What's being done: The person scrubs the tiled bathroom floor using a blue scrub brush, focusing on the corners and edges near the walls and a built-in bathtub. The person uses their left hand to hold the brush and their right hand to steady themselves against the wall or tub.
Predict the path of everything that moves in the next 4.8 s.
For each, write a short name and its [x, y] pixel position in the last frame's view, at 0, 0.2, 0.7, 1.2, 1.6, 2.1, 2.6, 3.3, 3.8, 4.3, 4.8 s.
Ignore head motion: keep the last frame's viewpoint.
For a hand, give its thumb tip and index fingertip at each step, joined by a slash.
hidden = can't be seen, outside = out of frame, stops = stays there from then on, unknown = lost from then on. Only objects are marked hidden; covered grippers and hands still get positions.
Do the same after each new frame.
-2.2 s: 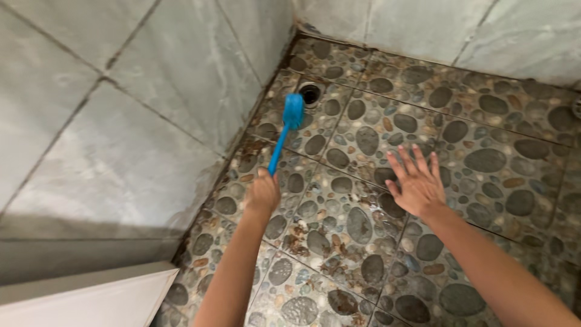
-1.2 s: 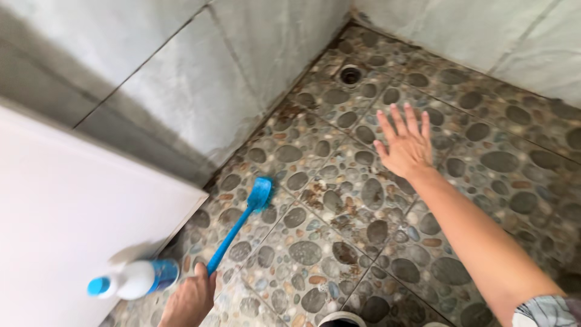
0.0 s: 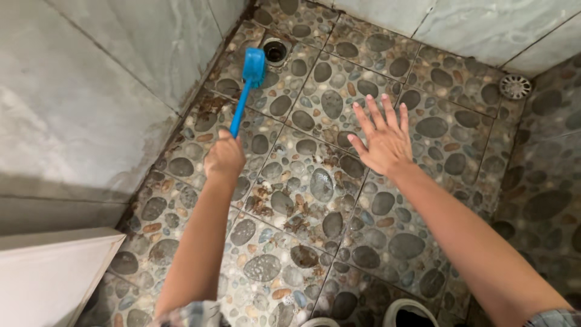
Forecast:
blue long-handled scrub brush: [246, 92] [234, 118] [159, 230] [173, 158] [226, 83] [256, 37] [209, 117] [185, 162] [198, 123] [261, 28] [236, 65]
left hand: [239, 137]/[225, 141] [220, 170]/[201, 167] [141, 299]/[124, 308] [170, 213]/[154, 219] [221, 128]/[211, 132] [254, 83]/[248, 84] [211, 162]/[198, 168] [182, 215]/[172, 221] [191, 176]/[174, 181] [262, 77]/[255, 78] [235, 110]/[227, 116]
right hand: [350, 137]/[356, 103] [350, 137]/[355, 104] [304, 117]/[301, 79] [263, 101]/[253, 65] [294, 65]/[287, 34] [335, 61]/[332, 31] [309, 65]/[298, 32] [272, 80]/[256, 48] [285, 77]/[275, 49] [324, 73]/[316, 44] [310, 71]/[297, 42]

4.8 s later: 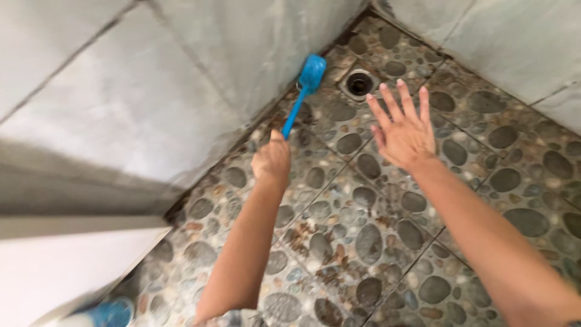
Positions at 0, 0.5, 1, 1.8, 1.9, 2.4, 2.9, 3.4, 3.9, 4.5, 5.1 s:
blue long-handled scrub brush: [300, 98] [204, 192] [216, 181] [341, 65] [338, 62] [281, 121] [197, 210] [246, 152] [321, 79] [318, 91] [223, 195]
left hand: [287, 141]/[277, 144] [184, 245]/[169, 245] [191, 237]/[183, 238] [327, 113]/[321, 111] [326, 111]/[318, 113] [266, 168]/[253, 165] [176, 267]/[161, 264] [227, 199]/[212, 192] [308, 119]/[292, 115] [303, 136]/[290, 137] [204, 249]/[190, 246]
right hand: [374, 128]/[369, 95] [331, 134]/[317, 101] [328, 137]/[316, 104] [414, 139]/[413, 105] [415, 138]/[414, 104] [404, 130]/[391, 90] [358, 132]/[332, 88] [348, 131]/[342, 95] [391, 131]/[392, 100] [396, 126]/[395, 92] [337, 145]/[324, 110]

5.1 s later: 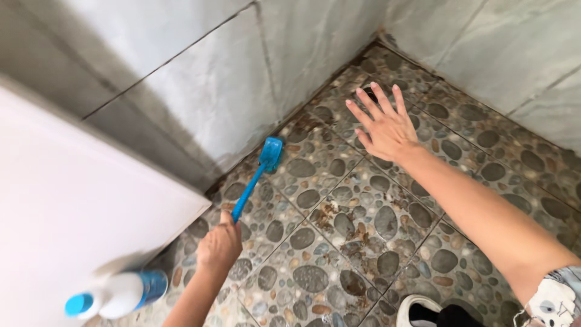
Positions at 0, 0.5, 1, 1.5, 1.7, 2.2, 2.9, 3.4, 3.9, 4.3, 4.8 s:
blue long-handled scrub brush: [256, 178] [267, 162] [327, 103] [358, 68] [355, 80] [288, 152] [259, 178] [315, 119] [348, 80] [352, 83] [308, 143]
left hand: [239, 225]/[226, 223] [259, 205]/[245, 205] [317, 141]/[309, 139] [351, 106]/[345, 105] [342, 116]/[337, 114] [267, 195]/[259, 192] [244, 223]/[232, 224] [305, 155]/[291, 151] [338, 117]/[328, 121] [342, 119]/[330, 120] [295, 181]/[280, 179]
right hand: [359, 130]/[349, 101] [347, 137]/[335, 108] [403, 133]/[398, 106] [435, 132]/[433, 106] [432, 131]/[430, 102] [417, 122]/[410, 91] [394, 125]/[383, 96] [408, 122]/[402, 94] [416, 129]/[411, 106] [419, 127]/[412, 101] [390, 128]/[383, 100]

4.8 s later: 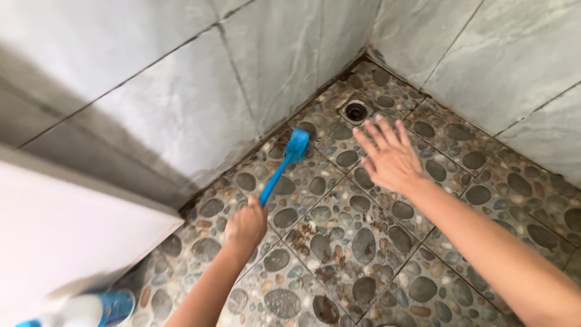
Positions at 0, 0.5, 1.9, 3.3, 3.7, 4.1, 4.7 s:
blue long-handled scrub brush: [281, 168] [307, 215] [338, 210] [302, 210] [268, 194] [299, 229] [262, 202]
left hand: [266, 208]/[251, 205] [335, 270]/[316, 246] [175, 233]/[177, 200] [167, 215]/[167, 191] [161, 207]/[163, 175] [162, 209]/[163, 175] [161, 204]/[159, 171]
right hand: [363, 159]/[356, 129] [305, 236]/[309, 240] [405, 244]/[396, 225] [371, 252]/[361, 231] [319, 229]/[316, 211] [360, 257]/[357, 246] [315, 232]/[312, 219]

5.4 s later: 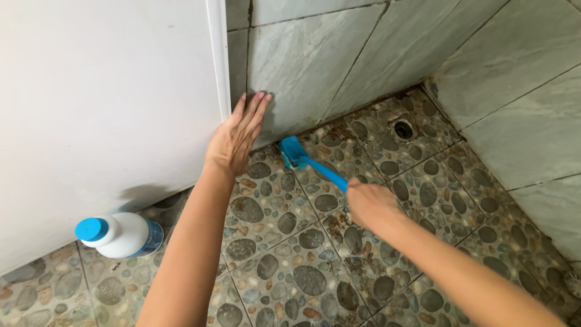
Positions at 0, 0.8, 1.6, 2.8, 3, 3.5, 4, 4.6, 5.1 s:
blue long-handled scrub brush: [316, 165] [323, 171] [333, 180] [326, 168] [328, 167] [348, 171] [380, 201] [361, 167] [368, 170]
left hand: [250, 149]/[259, 112] [251, 155]/[260, 114] [249, 158]/[261, 112] [256, 159]/[264, 116] stops
right hand: [363, 203]/[359, 191] [374, 210]/[367, 196] [387, 221]/[379, 206] [366, 204]/[368, 196] [367, 200]/[370, 194] [388, 206]/[391, 201] [428, 239]/[430, 233] [396, 200]/[398, 194] [403, 206]/[406, 202]

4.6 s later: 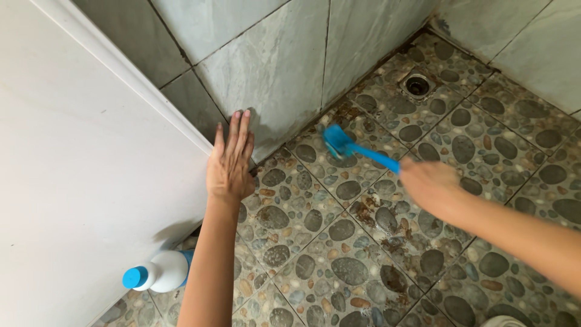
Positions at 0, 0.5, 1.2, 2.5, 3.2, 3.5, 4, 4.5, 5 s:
blue long-handled scrub brush: [365, 152] [374, 153] [393, 184] [342, 163] [345, 141] [385, 172] [360, 141] [391, 173] [362, 132]
left hand: [251, 175]/[250, 129] [252, 178]/[250, 131] [256, 181]/[252, 132] [256, 186]/[250, 135] [252, 185]/[247, 135] [254, 184]/[248, 136] [252, 180]/[245, 135] [260, 180]/[253, 133] [263, 181]/[255, 134]
right hand: [412, 177]/[413, 170] [421, 182]/[425, 177] [454, 215]/[456, 207] [392, 187]/[389, 179] [391, 174]/[394, 158] [442, 200]/[444, 195] [396, 170]/[399, 163] [438, 204]/[441, 200] [391, 161]/[394, 153]

